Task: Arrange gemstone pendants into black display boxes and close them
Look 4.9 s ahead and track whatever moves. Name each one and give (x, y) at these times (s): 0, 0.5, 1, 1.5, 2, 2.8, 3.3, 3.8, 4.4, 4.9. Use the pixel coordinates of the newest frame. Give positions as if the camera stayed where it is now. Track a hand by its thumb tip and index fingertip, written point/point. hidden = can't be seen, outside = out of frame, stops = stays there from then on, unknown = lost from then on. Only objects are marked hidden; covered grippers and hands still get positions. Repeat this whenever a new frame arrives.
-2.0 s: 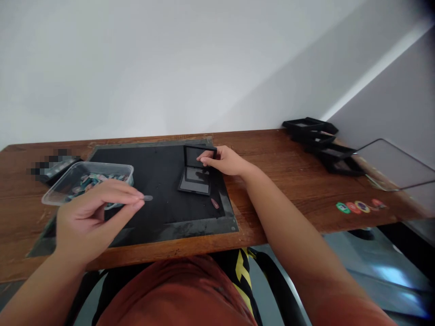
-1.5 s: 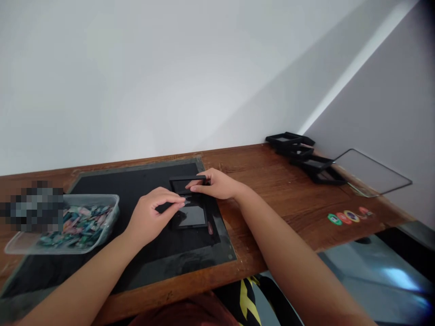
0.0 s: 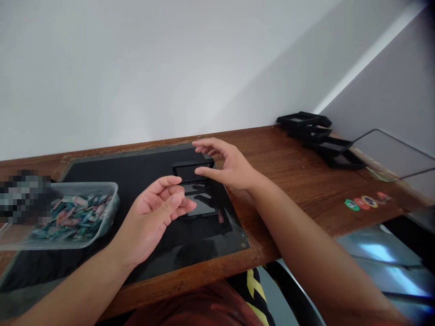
grey translucent pendant: (181, 196) (180, 196) (176, 197) (175, 199) (175, 197) (174, 194) (43, 211) (77, 202) hidden hidden
left hand: (182, 193)/(181, 182) (174, 192)/(168, 180) (177, 196)/(166, 189) (175, 198)/(167, 191) (172, 197)/(166, 190) (172, 196)/(160, 188) (35, 222)/(36, 212) (67, 205)/(75, 201) (79, 203)/(88, 198) (86, 200)/(91, 191)
right hand: (195, 171)/(191, 146) (184, 201)/(179, 194) (179, 197)/(172, 199) (178, 201)/(177, 203) (178, 202)/(178, 200) (176, 197)/(178, 194) (177, 203)/(170, 180) (178, 205)/(169, 183) (178, 208)/(169, 187) (176, 208)/(169, 189)

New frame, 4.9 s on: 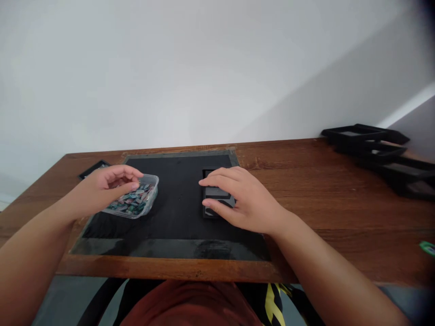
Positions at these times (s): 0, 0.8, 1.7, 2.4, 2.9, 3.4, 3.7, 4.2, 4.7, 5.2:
dark pendant with gold ring pattern: hidden (192, 199) (203, 201) (201, 205) (202, 204) (202, 210) (201, 210) (199, 207) (201, 207) (198, 202)
left hand: (140, 184)/(142, 179) (191, 200)/(193, 194) (200, 200)/(206, 180) (198, 202)/(204, 187) (151, 184)/(151, 172) (155, 217)/(155, 192) (200, 214)/(200, 211) (199, 211)/(200, 217) (200, 211)/(201, 215) (192, 206)/(202, 208)
right hand: (205, 202)/(199, 186) (202, 212)/(198, 193) (203, 213)/(200, 200) (199, 219)/(199, 203) (201, 218)/(201, 202) (199, 227)/(204, 207) (200, 222)/(200, 208) (202, 220)/(197, 208) (202, 221)/(203, 210) (205, 207)/(197, 207)

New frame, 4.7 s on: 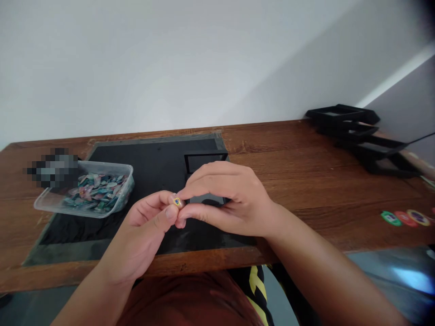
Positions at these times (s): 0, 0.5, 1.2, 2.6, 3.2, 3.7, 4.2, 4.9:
dark pendant with gold ring pattern: (178, 201) (175, 195) (179, 195) (195, 179) (192, 182) stops
pale pendant with yellow pattern: hidden hidden (182, 203) (94, 179) (96, 180) hidden hidden hidden
left hand: (178, 206)/(180, 210) (168, 200)/(182, 200) (178, 203)/(183, 204) (97, 185)/(93, 173) (95, 184)/(92, 181) (95, 175)/(89, 175) (108, 183)/(106, 184) unknown
right hand: (179, 220)/(181, 205) (184, 200)/(175, 201) (183, 197)/(175, 199) (199, 183)/(196, 177) (195, 188)/(192, 179) (196, 185)/(196, 176) (198, 180)/(197, 175) (196, 183)/(196, 177)

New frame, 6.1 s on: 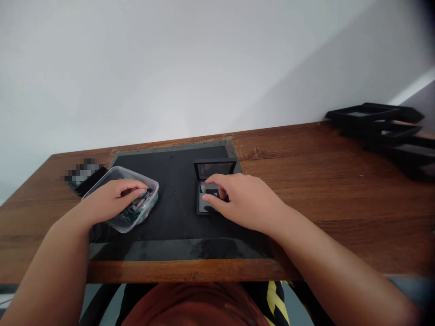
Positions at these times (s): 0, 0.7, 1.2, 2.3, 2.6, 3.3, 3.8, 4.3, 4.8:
teal patterned pendant: hidden hidden (139, 176) (200, 193) (201, 212) (201, 245) (206, 244) (211, 254) (207, 277)
left hand: (145, 190)/(149, 190) (150, 192)/(148, 194) (141, 181)/(137, 183) (206, 185)/(205, 193) (207, 180)/(203, 192) (197, 246)/(197, 244) (199, 244)/(207, 241) (203, 263)/(210, 252) (189, 279)/(204, 278)
right hand: (207, 194)/(207, 184) (207, 195)/(207, 185) (205, 196)/(206, 187) (206, 194)/(199, 190) (204, 187)/(201, 183) (208, 184)/(205, 178) (206, 189)/(203, 183) (205, 193)/(202, 186) (203, 197)/(199, 189)

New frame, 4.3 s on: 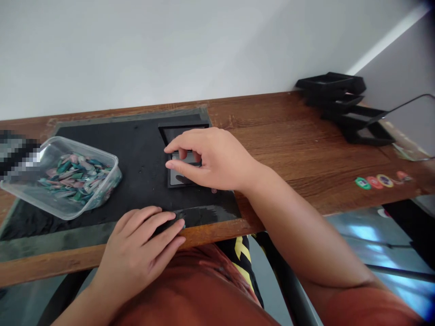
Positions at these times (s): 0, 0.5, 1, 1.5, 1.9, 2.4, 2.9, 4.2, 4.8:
teal patterned pendant: (183, 225) (180, 246) (177, 247) (177, 249) (177, 252) (165, 216) (148, 167) (157, 181) (156, 179)
left hand: (175, 234)/(182, 223) (161, 251)/(177, 247) (147, 258)/(174, 251) (149, 262)/(173, 256) (149, 266)/(172, 259) (157, 224)/(155, 228) (144, 169)/(139, 174) (160, 182)/(157, 174) (159, 180)/(152, 174)
right hand: (171, 162)/(168, 156) (169, 167)/(166, 159) (169, 172)/(167, 162) (169, 177)/(167, 165) (169, 175)/(167, 162) (167, 172)/(168, 161) (156, 178)/(156, 166) (156, 184)/(164, 188) (162, 194)/(155, 182)

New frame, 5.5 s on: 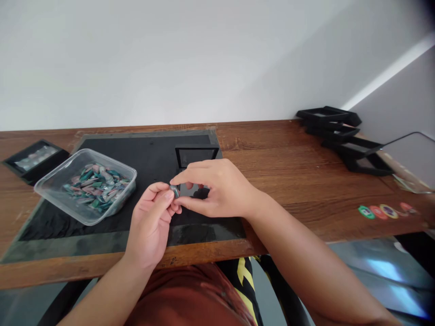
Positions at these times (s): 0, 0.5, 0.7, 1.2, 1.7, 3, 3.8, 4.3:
teal patterned pendant: (175, 191) (190, 175) (192, 175) (193, 177) (191, 177) stops
left hand: (173, 190)/(169, 188) (162, 194)/(154, 183) (179, 212)/(169, 199) (196, 212)/(199, 203) (198, 218)/(201, 206) (92, 166)/(92, 171) (118, 176)/(120, 177) (116, 176)/(115, 180)
right hand: (179, 199)/(174, 189) (191, 181)/(192, 172) (193, 181)/(194, 174) (195, 182)/(193, 175) (193, 182)/(191, 174) (191, 173)/(192, 165) (190, 178)/(190, 171) (189, 179)/(189, 173)

